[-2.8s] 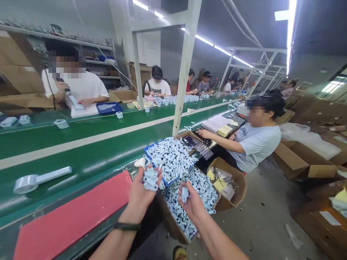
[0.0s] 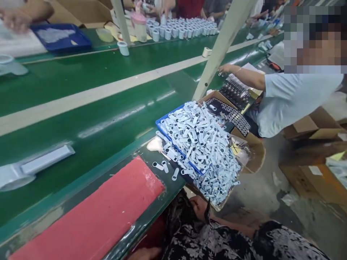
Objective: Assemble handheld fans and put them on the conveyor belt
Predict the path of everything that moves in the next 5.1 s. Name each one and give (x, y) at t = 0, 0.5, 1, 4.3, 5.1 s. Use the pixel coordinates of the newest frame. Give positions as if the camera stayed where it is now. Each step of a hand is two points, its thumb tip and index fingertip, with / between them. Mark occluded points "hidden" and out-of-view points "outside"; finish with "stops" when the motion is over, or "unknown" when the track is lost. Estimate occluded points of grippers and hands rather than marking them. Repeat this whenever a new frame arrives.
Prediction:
light blue handheld fan: (33, 168) (33, 168) (33, 168) (33, 168) (100, 139)
right hand: (190, 202)/(187, 202) (201, 183)/(198, 178) (231, 161)/(232, 151) (218, 168)/(214, 162) (162, 177)/(160, 168)

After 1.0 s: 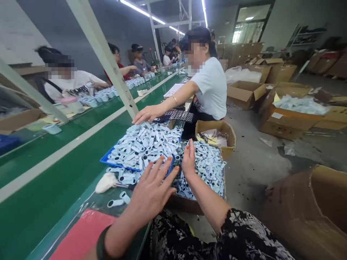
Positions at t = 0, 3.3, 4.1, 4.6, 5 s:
light blue handheld fan: outside outside (25, 233) (36, 249) outside
small light blue cover plate: hidden hidden (110, 212) (137, 200) (133, 180)
right hand: (188, 147)/(190, 140) (172, 160)/(169, 158) (118, 216)/(112, 206) (143, 199)/(136, 199) (139, 179)/(136, 177)

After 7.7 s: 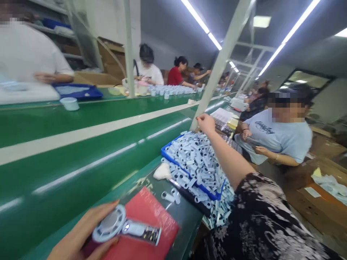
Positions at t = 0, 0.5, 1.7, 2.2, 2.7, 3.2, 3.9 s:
light blue handheld fan: hidden (117, 249) (114, 253) (110, 184) (99, 201) stops
small light blue cover plate: hidden hidden hidden (171, 198) (143, 241) (163, 221) outside
right hand: (199, 119)/(198, 120) (137, 219)/(139, 227) (144, 215)/(146, 219) (177, 202)/(177, 195) (155, 234)/(147, 234) (167, 228)/(162, 223) outside

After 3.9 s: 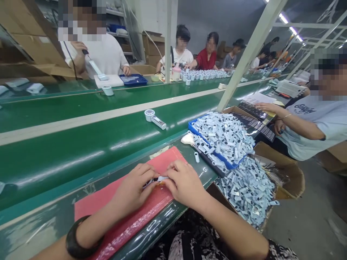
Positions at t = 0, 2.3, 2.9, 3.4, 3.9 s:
light blue handheld fan: (156, 181) (142, 123) stops
light blue handheld fan: hidden (95, 171) (153, 180) (159, 178) (161, 183)
small light blue cover plate: hidden (169, 175) (162, 177) (166, 177) (165, 182)
left hand: (157, 180)/(161, 181) (107, 177)/(108, 167) (161, 180)/(162, 176) (161, 177)/(164, 176) (163, 184)/(162, 183)
right hand: (163, 179)/(163, 179) (172, 176)/(172, 175) (166, 178)/(166, 177) (167, 178)/(167, 177) (165, 183)/(166, 181)

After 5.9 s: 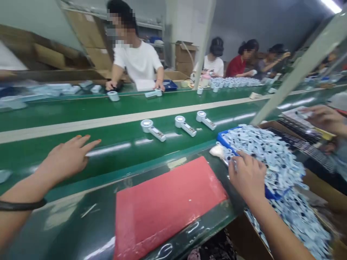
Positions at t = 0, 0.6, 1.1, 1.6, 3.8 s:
light blue handheld fan: (4, 176) (129, 180) (178, 182) (179, 188) (168, 137)
small light blue cover plate: (231, 158) (185, 185) (217, 179) (191, 188) hidden
right hand: (230, 163)/(229, 161) (184, 185)/(185, 181) (219, 184)/(216, 178) (195, 192)/(193, 188) (267, 198)/(267, 195)

